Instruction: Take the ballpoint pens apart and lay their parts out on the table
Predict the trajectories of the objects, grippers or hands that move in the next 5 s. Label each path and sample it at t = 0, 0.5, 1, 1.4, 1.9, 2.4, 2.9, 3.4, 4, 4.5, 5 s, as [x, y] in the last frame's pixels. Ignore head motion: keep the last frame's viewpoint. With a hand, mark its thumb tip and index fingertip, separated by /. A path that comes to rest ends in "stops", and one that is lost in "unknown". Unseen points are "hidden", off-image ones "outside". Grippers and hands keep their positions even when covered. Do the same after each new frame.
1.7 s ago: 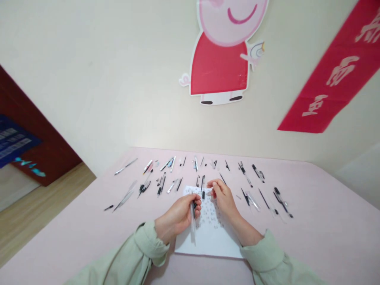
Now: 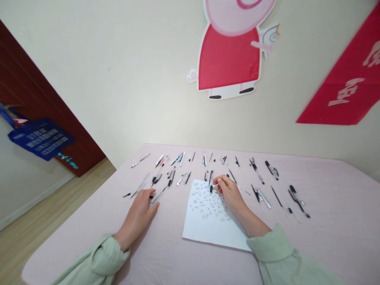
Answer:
translucent grey click pen: [141, 161] [141, 161] [140, 158] [197, 167] [229, 208] [232, 205] [235, 203] [227, 190] [223, 188] stops
left hand: [158, 201]/[157, 192] [142, 174]/[141, 171] [134, 164]/[134, 165] [190, 175]/[189, 176] [218, 194]/[218, 196] [224, 208]/[224, 213] [226, 212]/[227, 215] [218, 199]/[217, 204] [213, 191]/[210, 202] [212, 189]/[210, 199] [210, 187]/[210, 204]
right hand: [217, 179]/[214, 183] [216, 179]/[214, 184] [216, 179]/[213, 184] [216, 183]/[209, 171] [225, 185]/[219, 183] [238, 180]/[233, 183] [242, 176]/[236, 181] [239, 175]/[231, 180] [238, 178]/[228, 185] stops

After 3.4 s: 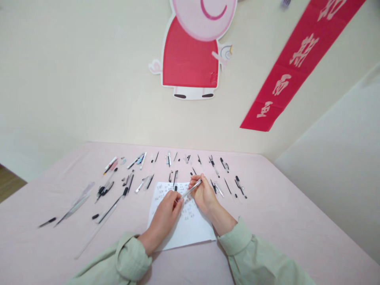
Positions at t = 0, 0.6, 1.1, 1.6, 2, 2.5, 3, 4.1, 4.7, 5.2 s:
thick black ink refill: hidden hidden hidden hidden hidden hidden [180, 182] [187, 185] [186, 192] [187, 201]
left hand: [183, 200]/[182, 205] [177, 193]/[175, 205] [177, 191]/[175, 201] [175, 189]/[174, 207] [175, 190]/[176, 208] [179, 192]/[178, 203] [171, 187]/[172, 199] [174, 191]/[174, 188] [169, 187]/[169, 188] [174, 200]/[173, 198]
right hand: [201, 173]/[194, 179] [200, 176]/[192, 184] [201, 176]/[192, 184] [200, 176]/[192, 184] [201, 176]/[193, 183] [201, 176]/[193, 183] [197, 179]/[193, 180] [199, 178]/[196, 181] [195, 179]/[193, 185] [188, 184]/[190, 191]

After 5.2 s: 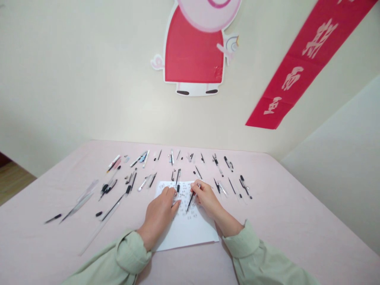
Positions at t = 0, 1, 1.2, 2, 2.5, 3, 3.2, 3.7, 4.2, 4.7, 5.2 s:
translucent grey click pen: [193, 192] [190, 194] [188, 193] [166, 198] [158, 195] [159, 194] [156, 191] [157, 191] [159, 193] [171, 209] [172, 210]
thick black ink refill: [190, 202] [193, 213] [189, 216] [169, 216] [169, 216] [169, 216] [169, 216] [165, 239] [174, 228] [183, 219] [184, 254]
left hand: [176, 200]/[176, 198] [177, 196]/[176, 199] [182, 196]/[180, 199] [168, 186]/[168, 187] [158, 179]/[158, 185] [157, 178]/[157, 183] [154, 177]/[155, 181] [158, 177]/[158, 183] [161, 180]/[160, 185] [176, 195]/[179, 193] [177, 196]/[178, 194]
right hand: [191, 184]/[193, 191] [184, 193]/[187, 196] [181, 193]/[183, 196] [185, 197]/[182, 197] [176, 208]/[173, 209] [173, 213]/[172, 212] [175, 209]/[175, 208] [174, 220]/[166, 219] [173, 223]/[171, 221] [179, 201]/[179, 200] [181, 200]/[175, 198]

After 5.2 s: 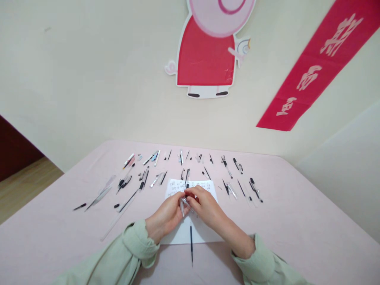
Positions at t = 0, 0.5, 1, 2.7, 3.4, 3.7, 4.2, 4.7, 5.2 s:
translucent grey click pen: [182, 207] [180, 203] [179, 204] hidden hidden [113, 161] stops
right hand: [191, 198]/[185, 195] [195, 222]/[195, 223] [195, 218]/[193, 216] [192, 197]/[194, 203] [192, 198]/[193, 203] [192, 198]/[193, 203] [191, 197]/[191, 200] [201, 201]/[198, 202] [243, 169]/[244, 169]

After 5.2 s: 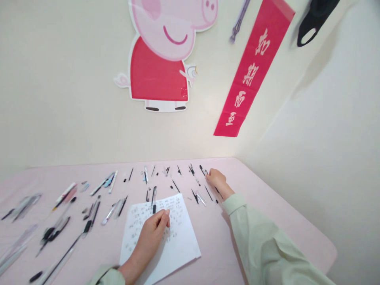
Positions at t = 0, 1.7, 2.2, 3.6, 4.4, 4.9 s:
clear pen barrel with black grip: [204, 172] [164, 224] [164, 227] [163, 220] stops
black ink refill with clear end: hidden [203, 167] [181, 168] [166, 181] [163, 210] [164, 211]
left hand: [170, 211]/[166, 229] [166, 207]/[166, 218] [170, 211]/[170, 220] [168, 212]/[171, 215] stops
right hand: [209, 176]/[210, 175] [208, 176]/[207, 176] [177, 186]/[178, 185] [170, 197]/[166, 199] [195, 181]/[192, 181] [206, 171]/[205, 170]

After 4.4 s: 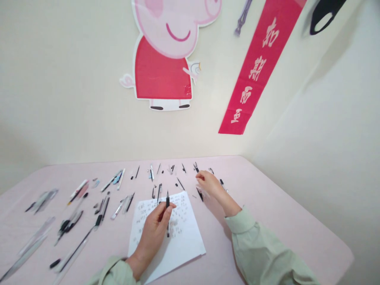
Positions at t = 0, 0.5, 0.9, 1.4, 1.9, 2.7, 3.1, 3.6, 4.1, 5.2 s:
small silver pen tip cone: hidden hidden hidden [173, 189] [174, 189] [176, 198] [177, 199] stops
left hand: [172, 207]/[174, 209] [173, 207]/[176, 211] [172, 206]/[175, 212] [171, 206]/[176, 210] [173, 206]/[177, 211] [175, 209]/[180, 216] [175, 210]/[179, 219] [176, 211]/[180, 220] [177, 211]/[179, 221] [177, 211]/[176, 223]
right hand: [199, 180]/[196, 179] [210, 169]/[209, 168] [203, 169]/[201, 169] [174, 190]/[173, 188] [178, 191]/[175, 190] [178, 196]/[177, 198] [178, 198]/[179, 200] [176, 195]/[185, 203] [173, 197]/[182, 202] [173, 200]/[184, 202]

